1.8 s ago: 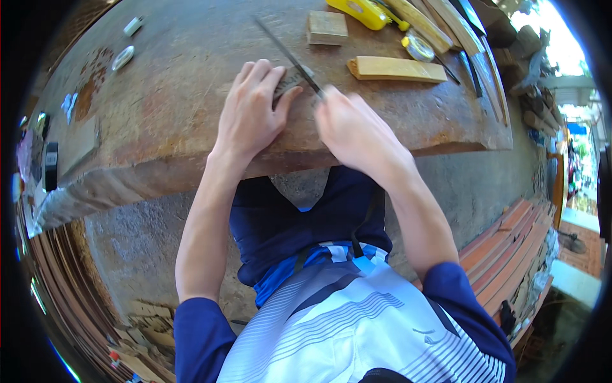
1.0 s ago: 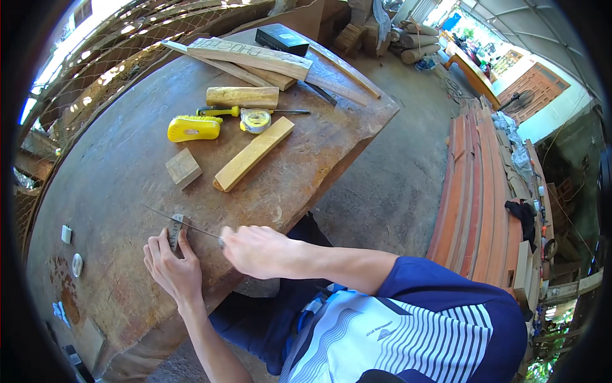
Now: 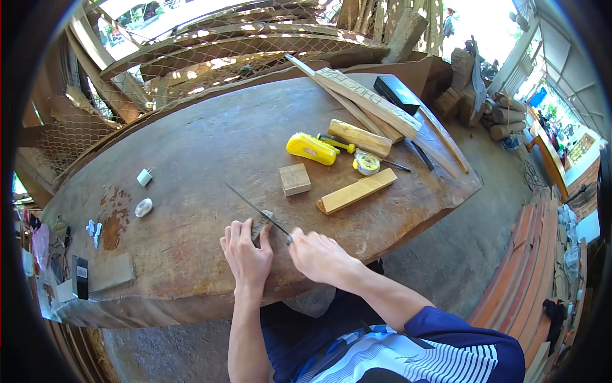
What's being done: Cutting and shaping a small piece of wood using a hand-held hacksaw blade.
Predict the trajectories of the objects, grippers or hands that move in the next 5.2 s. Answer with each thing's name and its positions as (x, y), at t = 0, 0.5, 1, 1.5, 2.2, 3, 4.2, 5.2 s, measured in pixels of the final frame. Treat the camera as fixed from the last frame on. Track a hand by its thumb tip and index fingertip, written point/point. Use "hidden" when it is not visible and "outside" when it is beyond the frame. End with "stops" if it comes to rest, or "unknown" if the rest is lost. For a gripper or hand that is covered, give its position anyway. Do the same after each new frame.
hacksaw blade with handle: (266, 216) (267, 206) (263, 205) (269, 211) (265, 212) (297, 135) (254, 148) (269, 142)
small wood piece with writing: (261, 224) (274, 227) (270, 225) (266, 222) (256, 221) (265, 160) (260, 169) (252, 163)
left hand: (268, 231)/(256, 222) (278, 232)/(266, 222) (276, 230)/(263, 220) (272, 226)/(258, 216) (261, 224)/(247, 216) (275, 170)/(264, 154) (264, 164)/(263, 168) (263, 163)/(253, 154)
right hand: (294, 244)/(301, 244) (290, 235)/(299, 235) (291, 234)/(299, 235) (299, 239)/(307, 240) (293, 241)/(299, 242) (335, 179)/(334, 177) (288, 172)/(291, 168) (295, 165)/(297, 166)

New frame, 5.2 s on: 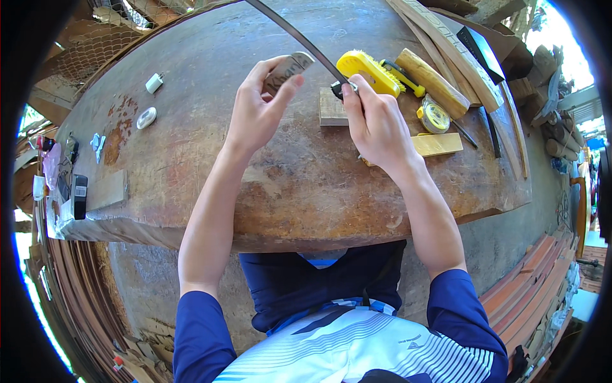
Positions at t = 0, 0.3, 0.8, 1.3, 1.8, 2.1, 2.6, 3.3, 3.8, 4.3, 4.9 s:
hacksaw blade with handle: (314, 50) (348, 68) (316, 155) (321, 153) (321, 151) (338, 177) (331, 160) (340, 170) (347, 187) (360, 164) (324, 158)
small wood piece with writing: (285, 73) (302, 151) (308, 170) (313, 175) (315, 170) (308, 168) (314, 166) (312, 165) (304, 163) stops
left hand: (300, 75)/(290, 62) (316, 158)/(304, 135) (321, 180)/(304, 160) (323, 182)/(306, 162) (324, 179)/(309, 162) (316, 174)/(299, 158) (320, 171)/(303, 153) (316, 171)/(303, 152) (311, 169)/(297, 149) (316, 172)/(298, 153) (314, 174)/(298, 157)
right hand: (345, 88)/(347, 90) (380, 108)/(379, 112) (354, 191)/(361, 190) (359, 200)/(362, 193) (352, 197)/(360, 198) (367, 225)/(374, 228) (354, 204)/(360, 205) (357, 205)/(364, 203) (367, 219)/(375, 220) (390, 217)/(395, 222) (360, 199)/(370, 205)

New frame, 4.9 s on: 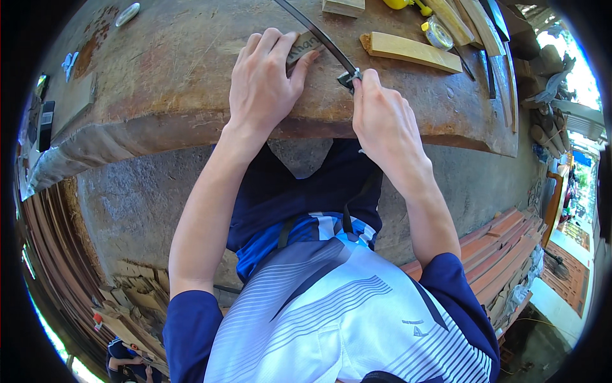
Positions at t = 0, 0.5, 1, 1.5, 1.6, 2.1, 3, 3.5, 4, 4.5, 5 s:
hacksaw blade with handle: (323, 39) (334, 51) (325, 43) (346, 58) (365, 62) (349, 75) (300, 16) (393, 131) (316, 24) (291, 25) (283, 16)
small wood piece with writing: (301, 47) (304, 46) (293, 40) (321, 66) (344, 78) (294, 26) (294, 42) (287, 27) (284, 46) (278, 50) (279, 53)
left hand: (310, 55)/(294, 36) (313, 54)/(298, 35) (299, 46)/(286, 29) (332, 70)/(320, 48) (348, 81)/(336, 58) (294, 28)/(277, 14) (303, 46)/(284, 30) (295, 35)/(273, 22) (290, 57)/(282, 30) (289, 57)/(277, 37) (280, 63)/(277, 39)
right hand: (359, 86)/(367, 96) (360, 97)/(364, 99) (346, 81)/(354, 85) (357, 101)/(363, 105) (369, 112)/(373, 118) (377, 157)/(379, 158) (333, 62)/(336, 67) (417, 186)/(413, 181) (347, 80)/(350, 90) (317, 72)/(325, 83) (311, 57)/(320, 70)

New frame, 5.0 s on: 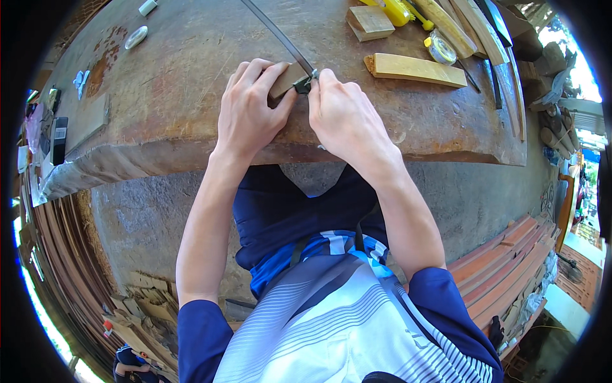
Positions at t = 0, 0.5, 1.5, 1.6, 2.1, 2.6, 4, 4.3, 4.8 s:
hacksaw blade with handle: (287, 43) (290, 51) (297, 57) (293, 52) (296, 57) (314, 73) (323, 80) (316, 81) (327, 86)
small wood piece with writing: (286, 80) (287, 77) (279, 71) (281, 72) (280, 72) (284, 70) (288, 69) (282, 69) (280, 64)
left hand: (287, 89)/(283, 66) (289, 86)/(281, 64) (292, 76)/(273, 61) (293, 77)/(274, 61) (293, 77)/(275, 61) (295, 75)/(278, 57) (294, 76)/(282, 59) (293, 78)/(280, 58) (295, 72)/(278, 52)
right hand: (317, 84)/(326, 95) (319, 91)/(327, 98) (329, 102)/(340, 114) (326, 95)/(337, 107) (322, 92)/(332, 103) (329, 109)/(339, 116) (337, 113)/(345, 118) (331, 114)/(340, 118) (351, 133)/(357, 143)

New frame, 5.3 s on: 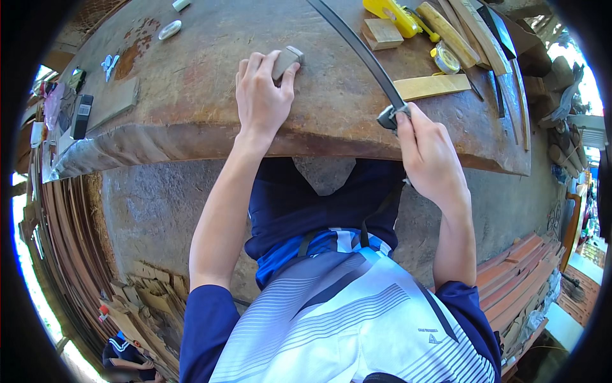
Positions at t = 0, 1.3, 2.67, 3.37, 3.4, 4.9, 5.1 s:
hacksaw blade with handle: (368, 59) (328, 66) (317, 68) (330, 85) (331, 86) (301, 53) (301, 51)
small wood piece with writing: (286, 62) (300, 81) (299, 80) (301, 76) stops
left hand: (298, 67)/(284, 53) (314, 89)/(303, 67) (311, 86)/(301, 67) (309, 81)/(299, 64) stops
right hand: (397, 116)/(400, 127) (356, 117)/(361, 122) (344, 116)/(354, 118) (350, 130)/(360, 132) (353, 135)/(362, 136) (330, 94)/(341, 98) (331, 93)/(342, 97)

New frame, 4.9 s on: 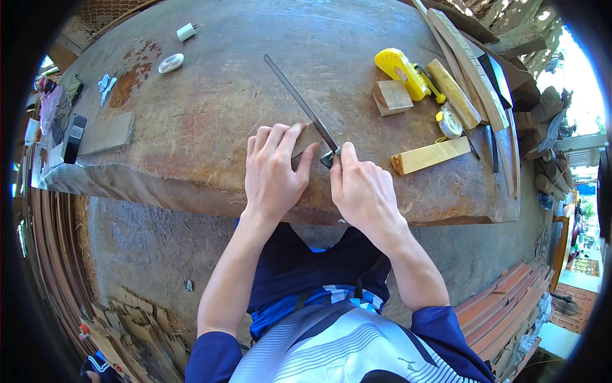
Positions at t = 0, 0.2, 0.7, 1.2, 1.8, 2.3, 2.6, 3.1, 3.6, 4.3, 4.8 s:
hacksaw blade with handle: (310, 114) (309, 111) (356, 173) (302, 103) (304, 106) (342, 125) (328, 119) (306, 110) (316, 109) (342, 134) (337, 136)
small wood piece with writing: (306, 140) (307, 139) (305, 131) (305, 136) (306, 136) (301, 132) (303, 132) (305, 134) (310, 131) (322, 140) (317, 135)
left hand: (313, 146)/(303, 127) (312, 144)/(303, 126) (314, 138)/(301, 121) (312, 142)/(300, 124) (312, 141)/(297, 124) (309, 136)/(296, 119) (311, 138)/(299, 121) (311, 142)/(298, 124) (319, 141)/(306, 122) (328, 145)/(315, 125) (324, 144)/(314, 123)
right hand: (337, 162)/(346, 166) (337, 161)/(347, 165) (376, 230)/(383, 231) (334, 151)/(344, 156) (335, 160)/(345, 163) (373, 188)/(379, 190) unknown

